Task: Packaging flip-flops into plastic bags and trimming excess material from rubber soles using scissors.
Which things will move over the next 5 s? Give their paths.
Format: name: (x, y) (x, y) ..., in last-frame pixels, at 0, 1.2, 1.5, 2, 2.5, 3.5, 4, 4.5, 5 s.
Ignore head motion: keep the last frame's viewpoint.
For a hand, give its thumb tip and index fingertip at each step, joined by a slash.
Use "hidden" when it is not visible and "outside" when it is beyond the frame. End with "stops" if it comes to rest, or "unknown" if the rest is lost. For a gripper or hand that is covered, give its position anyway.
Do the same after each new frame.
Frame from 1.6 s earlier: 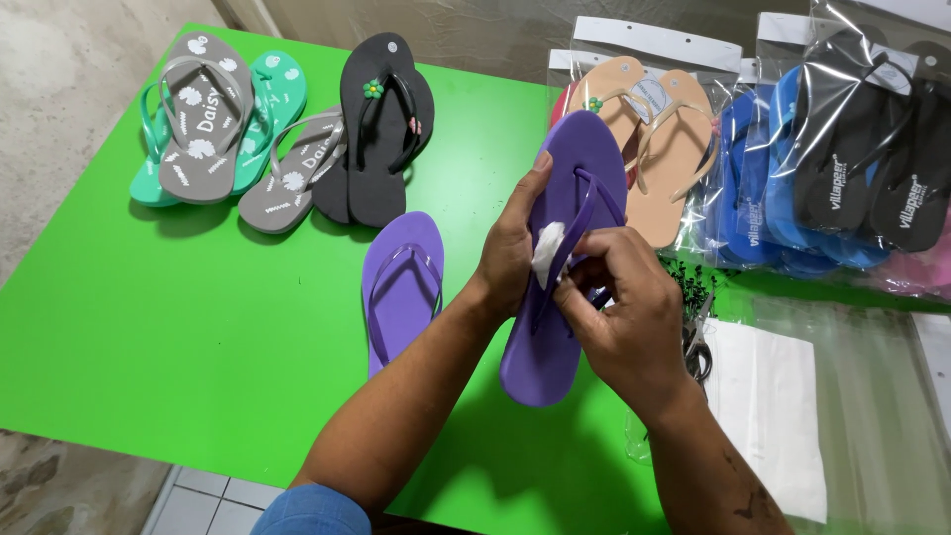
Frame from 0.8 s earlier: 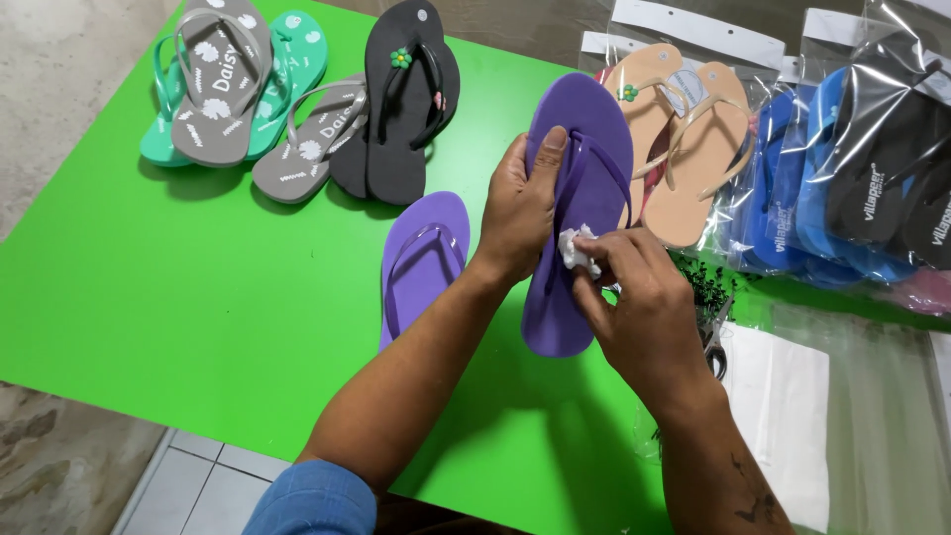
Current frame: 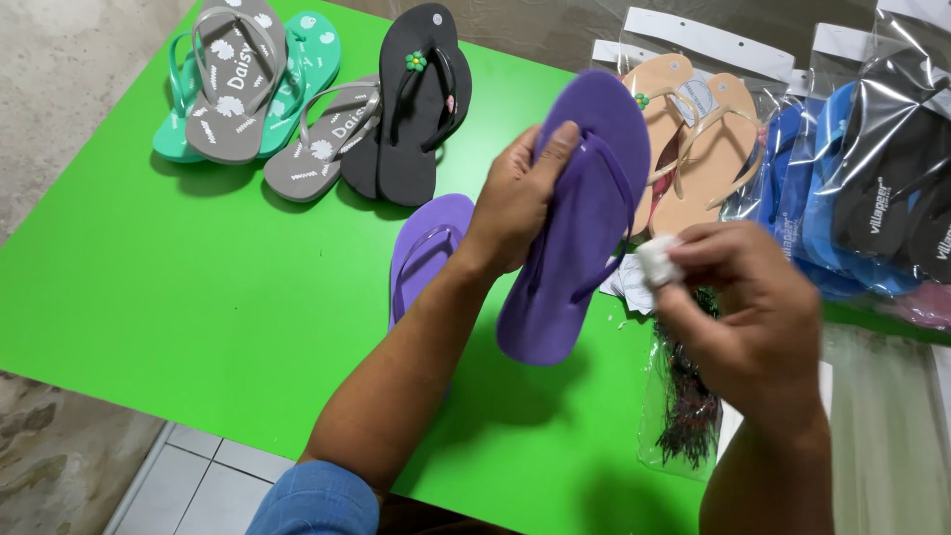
purple flip-flop: (575, 217) (593, 231) (582, 216) (539, 186) (553, 260) (525, 331) stops
purple flip-flop: (425, 275) (425, 275) (425, 275) (425, 275) (425, 275) (519, 273) (626, 280) (615, 294) (595, 285)
crumpled white tissue: (658, 262) (643, 241) (633, 264) (556, 347) (641, 318) (715, 233) (690, 231) (695, 239) (685, 240)
left hand: (572, 130)/(586, 131) (577, 131)/(602, 151) (556, 120)/(586, 126) (498, 99)/(520, 133) (560, 184)/(553, 203) (544, 231)/(534, 147) (652, 238)/(655, 158) (661, 187)/(651, 182) (663, 210)/(650, 195)
right hand: (658, 280)/(669, 262) (649, 259)/(653, 242) (634, 283)/(641, 260) (556, 361)/(558, 352) (656, 346)/(639, 320) (708, 246)/(727, 207) (676, 238)/(692, 226) (753, 221)/(713, 215) (684, 228)/(649, 257)

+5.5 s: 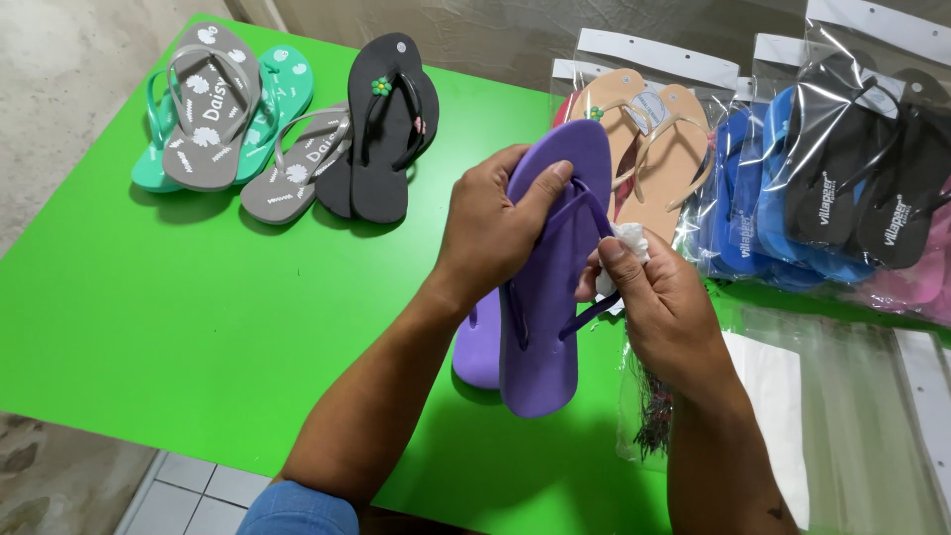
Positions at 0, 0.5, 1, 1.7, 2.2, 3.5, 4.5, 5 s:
purple flip-flop: (551, 269) (553, 276) (542, 254) (561, 239) (522, 214) (568, 250) stops
crumpled white tissue: (627, 250) (632, 246) (621, 249) (672, 219) (582, 256) (621, 237) (641, 214) (622, 220)
left hand: (565, 164)/(563, 164) (580, 176)/(577, 167) (548, 149)/(547, 151) (584, 150)/(593, 169) (523, 125)/(531, 102) (593, 190)/(594, 153) (568, 175)/(592, 146) (582, 188)/(590, 153)
right hand: (605, 241)/(585, 269) (612, 235)/(587, 265) (597, 238)/(579, 270) (672, 205)/(647, 203) (567, 259)/(581, 235) (596, 236)/(613, 221) (649, 224)/(660, 206) (632, 235)/(620, 200)

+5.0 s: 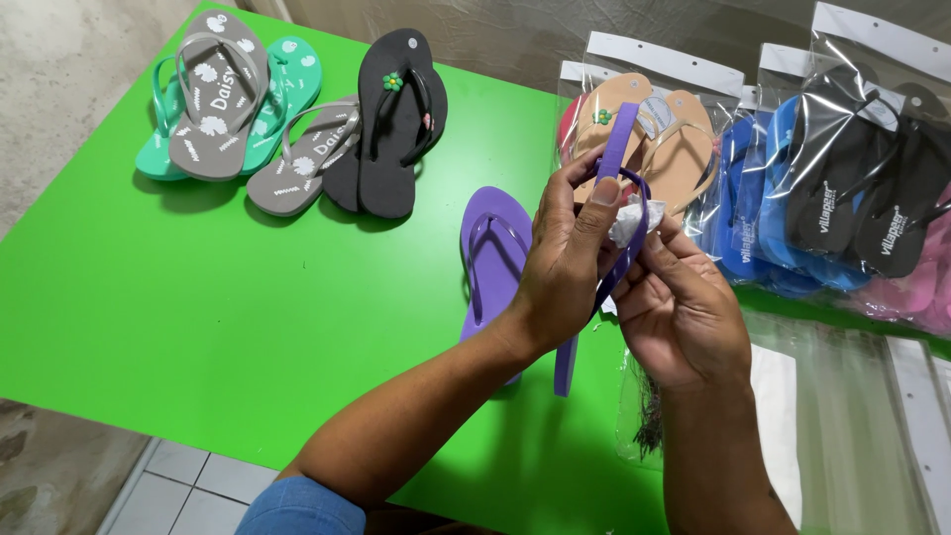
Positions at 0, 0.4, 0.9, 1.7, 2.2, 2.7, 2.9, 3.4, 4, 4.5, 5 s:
purple flip-flop: (594, 250) (571, 248) (553, 243) (579, 250) (608, 296) (605, 290) (598, 286) (575, 263) (550, 235) (597, 260) (558, 241)
crumpled white tissue: (636, 221) (594, 246) (571, 282) (617, 255) (709, 212) (711, 231) (668, 242) (641, 260) (604, 251) (682, 214) (583, 254)
left hand: (605, 188)/(610, 154) (564, 154)/(582, 162) (521, 136)/(550, 145) (604, 175)/(616, 150) (643, 202)/(682, 209) (625, 184)/(671, 204) (615, 187)/(658, 192) (575, 143)/(601, 145) (501, 119)/(539, 125) (617, 176)/(633, 178) (582, 152)/(573, 139)
right hand: (646, 237)/(635, 202) (611, 262)/(596, 232) (578, 296)/(567, 271) (614, 262)/(623, 240) (702, 219)/(720, 203) (723, 229)/(717, 220) (690, 225)/(666, 224) (673, 232)/(626, 254) (619, 243)/(600, 265) (679, 221)/(697, 198) (579, 264)/(576, 243)

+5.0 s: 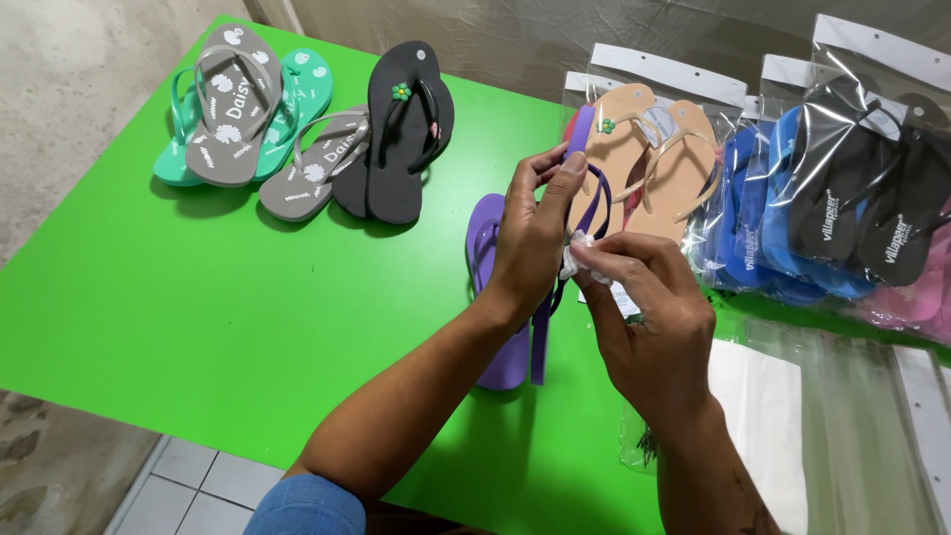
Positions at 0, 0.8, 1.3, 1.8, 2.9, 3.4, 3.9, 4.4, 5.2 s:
purple flip-flop: (560, 245) (562, 243) (512, 200) (513, 197) (579, 308) (584, 289) (603, 271) (591, 245) (607, 250)
crumpled white tissue: (584, 257) (575, 256) (541, 323) (585, 274) (683, 231) (679, 254) (666, 265) (710, 224) (650, 275)
left hand: (583, 158)/(575, 146) (553, 141)/(573, 166) (469, 104)/(505, 98) (459, 104)/(491, 88) (636, 199)/(657, 197) (635, 199)/(653, 210) (608, 177)/(622, 183) (569, 160)/(585, 165) (650, 224)/(624, 171)
right hand: (581, 266)/(577, 246) (569, 268)/(568, 242) (551, 349)/(530, 317) (593, 296)/(585, 265) (678, 233)/(689, 223) (667, 257)/(676, 244) (647, 274)/(656, 260) (719, 219)/(707, 221) (666, 233)/(643, 283)

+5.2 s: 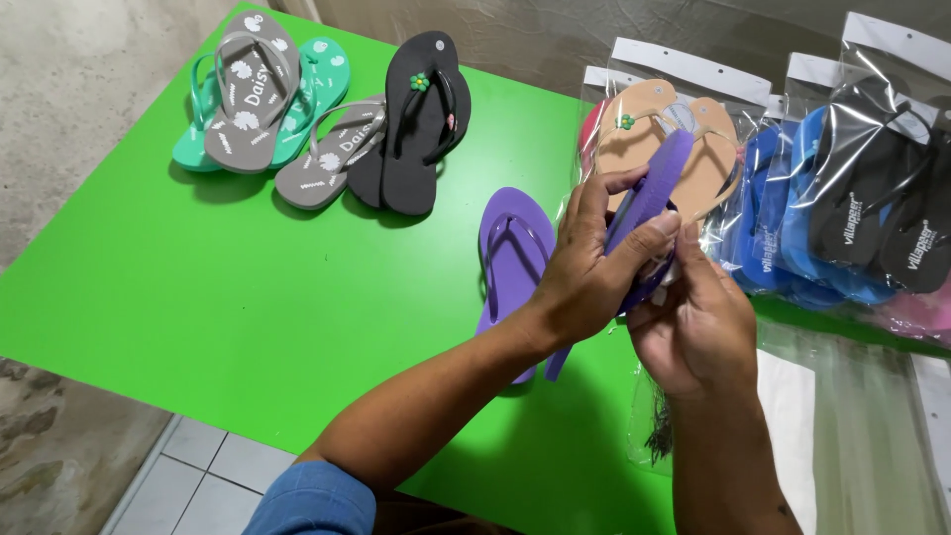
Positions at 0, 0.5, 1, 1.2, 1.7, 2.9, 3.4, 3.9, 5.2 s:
purple flip-flop: (626, 247) (624, 247) (591, 244) (596, 256) (625, 300) (580, 228) (592, 232) (605, 281) (610, 290)
crumpled white tissue: (667, 273) (643, 271) (618, 269) (648, 259) (726, 232) (642, 253) (670, 257) (698, 262) hidden
left hand: (672, 221)/(645, 167) (672, 223)/(637, 170) (627, 181)/(592, 153) (629, 166)/(613, 162) (670, 209)/(664, 223) (535, 135)/(546, 125) (560, 132)/(570, 118) (643, 170)/(645, 206) (660, 195)/(667, 213)
right hand: (685, 232)/(660, 282) (678, 224)/(627, 280) (610, 260)/(613, 292) (730, 236)/(677, 278) (705, 212)/(691, 251) (609, 244)/(621, 277) (623, 241)/(635, 284) (675, 239)/(670, 259) (694, 226)/(670, 298)

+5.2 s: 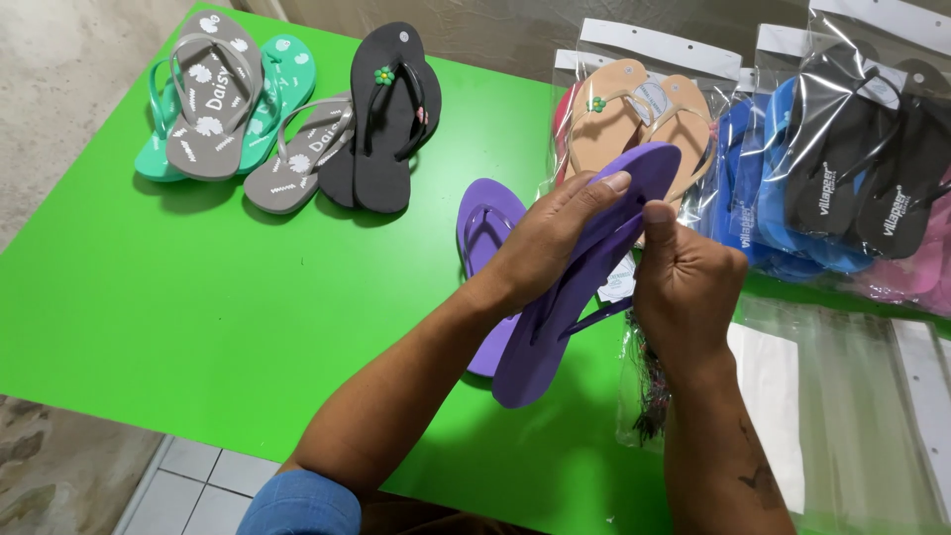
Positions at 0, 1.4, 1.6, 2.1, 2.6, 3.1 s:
purple flip-flop: (581, 276) (553, 206) (518, 188) (419, 268) (413, 290) (416, 288)
left hand: (624, 178)/(634, 195) (544, 115)/(563, 135) (485, 100)/(491, 110) (407, 197)/(403, 195) (376, 212)/(356, 201) (375, 249)/(384, 231)
right hand: (661, 206)/(644, 281) (600, 232)/(612, 268) (623, 226)/(654, 290) (629, 275)/(659, 292) (483, 297)/(542, 268) (477, 338)/(528, 277)

